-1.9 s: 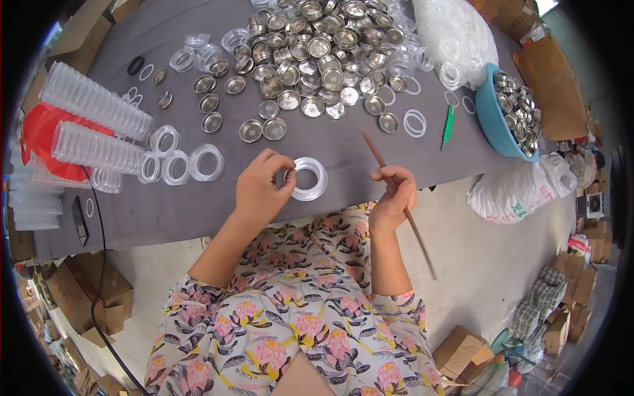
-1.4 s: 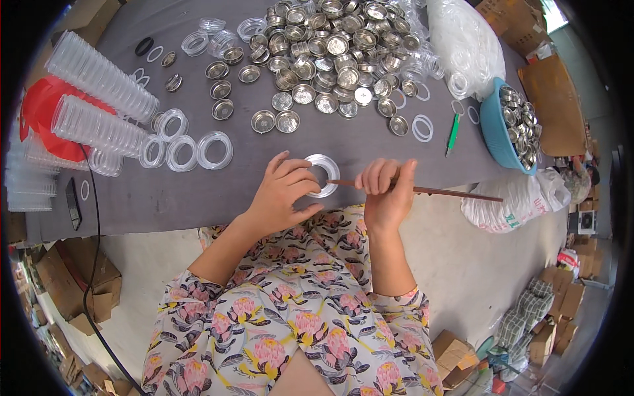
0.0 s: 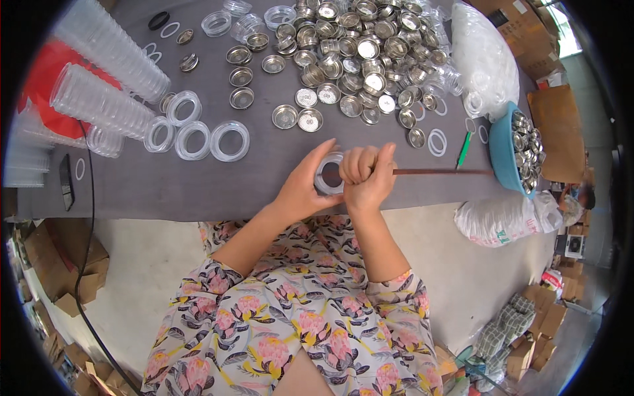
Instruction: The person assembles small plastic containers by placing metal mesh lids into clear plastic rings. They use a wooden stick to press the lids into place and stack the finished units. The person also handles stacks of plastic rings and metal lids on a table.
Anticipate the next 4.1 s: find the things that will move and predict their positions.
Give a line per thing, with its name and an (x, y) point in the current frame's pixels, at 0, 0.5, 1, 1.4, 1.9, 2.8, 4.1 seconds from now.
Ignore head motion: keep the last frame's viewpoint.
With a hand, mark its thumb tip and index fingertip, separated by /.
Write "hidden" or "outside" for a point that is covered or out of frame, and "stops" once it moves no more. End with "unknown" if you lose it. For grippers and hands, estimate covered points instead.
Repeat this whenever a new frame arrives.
wooden stick: (416, 171) (437, 205) (432, 190) (434, 211) (448, 216) (419, 167) (441, 187)
clear plastic ring: (230, 141) (230, 141) (230, 141) (230, 141) (347, 170) (335, 170) (328, 161)
metal mesh lid: (284, 117) (304, 128) (266, 117) stops
left hand: (344, 202)/(332, 144) (303, 152)/(307, 143) (315, 166)/(321, 137) (317, 184)/(319, 150) (331, 192)/(343, 182) (344, 196)/(339, 142) (211, 156)/(213, 146)
right hand: (399, 143)/(369, 180) (449, 178)/(409, 203) (417, 164)/(391, 189) (451, 188)/(404, 204) (466, 195)/(421, 205) (411, 139)/(378, 176) (447, 157)/(408, 190)

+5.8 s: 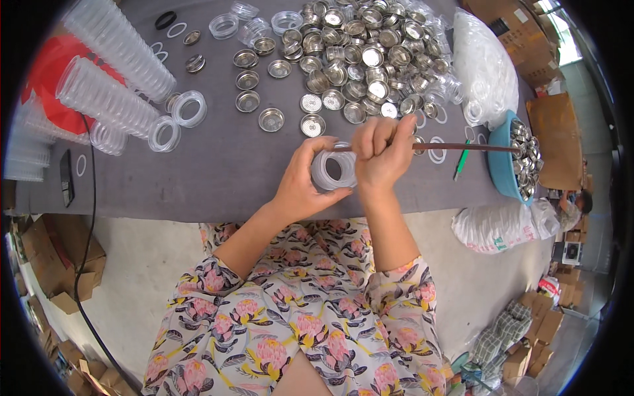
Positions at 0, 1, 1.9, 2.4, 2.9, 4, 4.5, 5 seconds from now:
wooden stick: (426, 147) (432, 156) (457, 201) (469, 220) (439, 170) (437, 150) (422, 149) (459, 196)
clear plastic ring: (189, 109) (189, 109) (197, 102) (341, 167) stops
clear plastic ring: (163, 134) (163, 134) (163, 134) (163, 134) (163, 134) (163, 134) (163, 134) (180, 131)
left hand: (348, 191)/(332, 145) (351, 193)/(335, 145) (207, 121)/(207, 107) (321, 197)/(340, 182) (351, 197)/(344, 145) (357, 197)/(330, 136) (353, 195)/(325, 129) (190, 146)/(187, 135)
right hand: (416, 116)/(384, 153) (409, 125)/(392, 173) (466, 169)/(421, 196) (489, 192)/(438, 213) (444, 139)/(406, 180) (427, 111)/(392, 154) (436, 111)/(401, 151) (473, 163)/(426, 189)

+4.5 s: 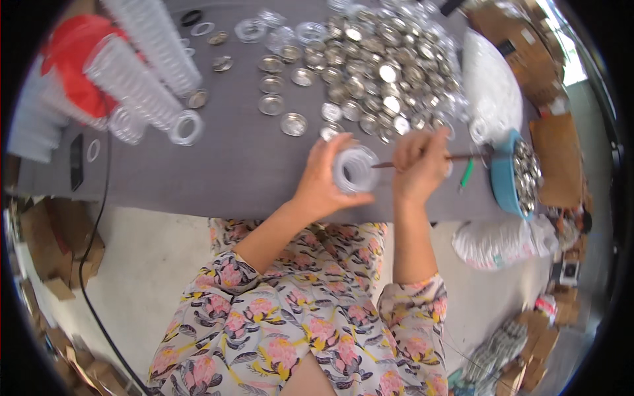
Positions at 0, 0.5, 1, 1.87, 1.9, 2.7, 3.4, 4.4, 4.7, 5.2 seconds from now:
wooden stick: (436, 159) (466, 202) (480, 226) (471, 187) (461, 182) (449, 158) (459, 136) (387, 202) (343, 180) (348, 163)
clear plastic ring: (351, 175) (344, 177) (344, 177) (348, 176) (348, 177) (347, 176) (350, 175) (349, 182) (273, 162) (297, 149)
clear plastic ring: (185, 128) (203, 125) (364, 168) (364, 167) (364, 167) (363, 168) (365, 167) hidden hidden hidden
left hand: (368, 200)/(347, 137) (212, 141)/(211, 130) (344, 193)/(356, 188) (365, 197)/(356, 139) (366, 198)/(357, 139) (367, 198)/(356, 141) (367, 197)/(356, 142) (349, 205)/(343, 154) (276, 176)/(245, 138) (321, 170)/(294, 109)
right hand: (449, 126)/(417, 161) (479, 174)/(437, 196) (500, 206)/(454, 221) (473, 153)/(431, 188) (479, 151)/(439, 189) (437, 122)/(410, 174) (421, 100)/(405, 152) (378, 192)/(379, 178) (320, 168)/(315, 161) (334, 172)/(340, 144)

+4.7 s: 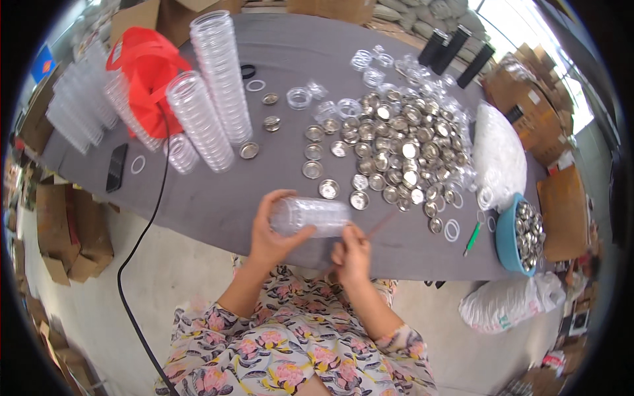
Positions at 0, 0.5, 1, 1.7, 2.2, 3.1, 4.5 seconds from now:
wooden stick: (365, 239) (370, 225) (364, 221) (422, 246) (415, 243) (442, 235) (460, 207)
clear plastic ring: (309, 217) (333, 208) (256, 196) (192, 168) stops
left hand: (312, 229)/(291, 193) (348, 228)/(333, 176) (271, 219)/(240, 181) (223, 198)/(187, 183) (347, 210)/(330, 164) (455, 190)/(470, 180) (343, 222)/(349, 204)
right hand: (346, 227)/(342, 221) (358, 231)/(365, 208) (346, 224)/(349, 203) (418, 236)/(425, 227) (415, 228)/(430, 220) (453, 220)/(458, 219) (461, 196)/(469, 195)

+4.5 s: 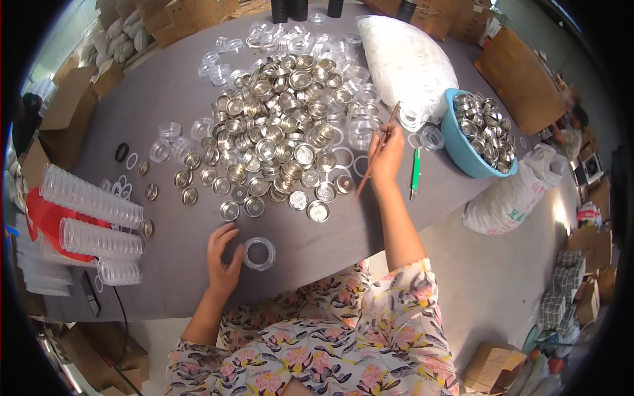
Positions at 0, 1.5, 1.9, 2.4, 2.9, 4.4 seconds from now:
wooden stick: (377, 150) (348, 230) (312, 233) (307, 243) (360, 171) (364, 226)
clear plastic ring: (259, 253) (260, 245) (274, 248) (247, 252) stops
clear plastic ring: (364, 134) (331, 232) (295, 234) (296, 240) (294, 229) (294, 229)
left hand: (243, 248)/(235, 231) (283, 262)/(264, 226) (301, 257)/(284, 217) (266, 263)/(268, 233) (317, 175)/(312, 142) (230, 211)/(202, 179)
right hand: (373, 137)/(380, 131) (329, 247)/(332, 210) (293, 229)/(294, 208) (292, 234)/(290, 219) (354, 152)/(364, 141) (356, 234)/(355, 233)

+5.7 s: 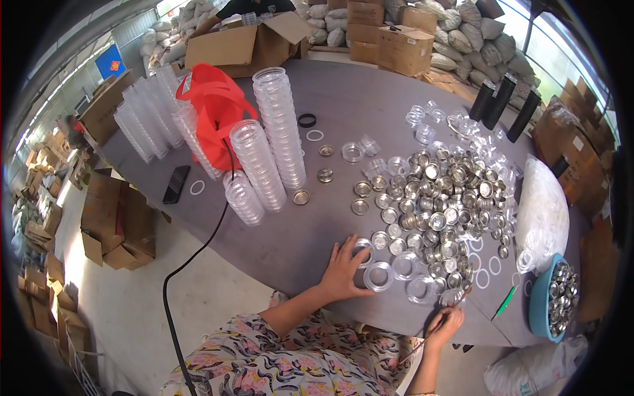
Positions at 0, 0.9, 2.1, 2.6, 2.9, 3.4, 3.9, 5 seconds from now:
wooden stick: (436, 328) (435, 329) (436, 326) (427, 327) (422, 318) (428, 295) (435, 320) (442, 314)
clear plastic ring: (378, 276) (378, 276) (378, 276) (378, 276) (378, 276) (378, 276) (378, 276) (411, 281)
clear plastic ring: (361, 252) (361, 254) (360, 254) hidden hidden hidden (374, 253) (395, 252)
left hand: (372, 292)/(368, 247) (370, 292)/(369, 249) (370, 293)/(367, 248) (360, 288)/(359, 247) (363, 266)/(364, 227) (364, 262)/(363, 224) (376, 293)/(374, 243) (398, 294)/(406, 275)
right hand: (443, 314)/(444, 312) (444, 315)/(445, 313) (442, 315)/(444, 313) (429, 309)/(433, 306) (429, 301)/(438, 297) (429, 291)/(449, 287) (429, 303)/(449, 300) (435, 297)/(457, 295)

